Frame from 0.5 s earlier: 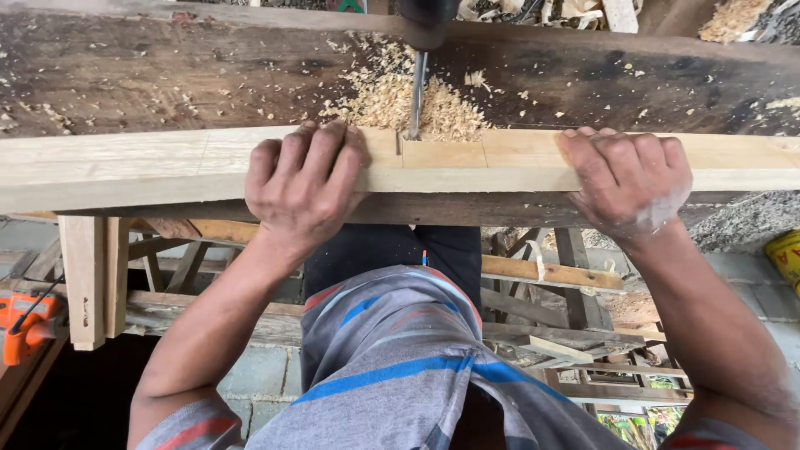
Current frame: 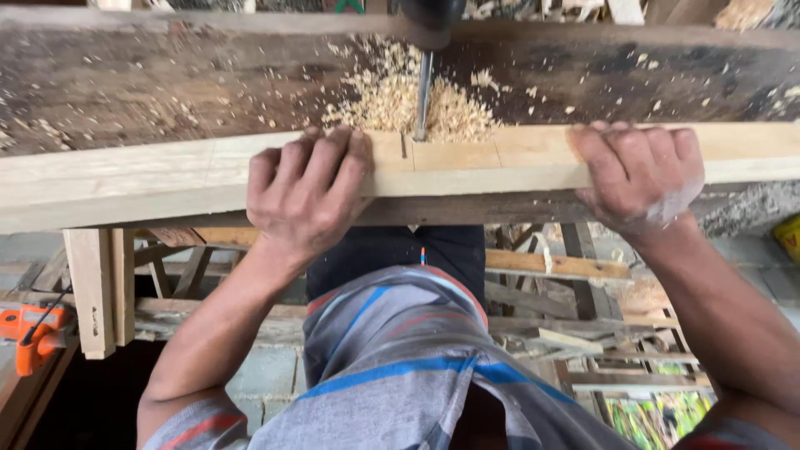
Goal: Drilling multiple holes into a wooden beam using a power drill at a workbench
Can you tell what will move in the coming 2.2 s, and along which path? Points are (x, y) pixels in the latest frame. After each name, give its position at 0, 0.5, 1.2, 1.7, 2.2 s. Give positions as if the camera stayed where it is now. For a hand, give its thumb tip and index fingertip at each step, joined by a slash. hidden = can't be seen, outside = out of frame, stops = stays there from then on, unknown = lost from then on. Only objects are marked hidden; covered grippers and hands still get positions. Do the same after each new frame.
long pale wooden beam: (435, 165) (384, 163) (363, 170) (441, 166) (432, 163)
left hand: (354, 137)/(359, 145) (302, 129)/(308, 136) (280, 132)/(287, 145) (369, 132)/(369, 143) (352, 128)/(356, 140)
right hand: (570, 155)/(582, 131) (538, 130)/(529, 125) (528, 143)/(511, 131) (598, 135)/(584, 130) (562, 173)/(572, 126)

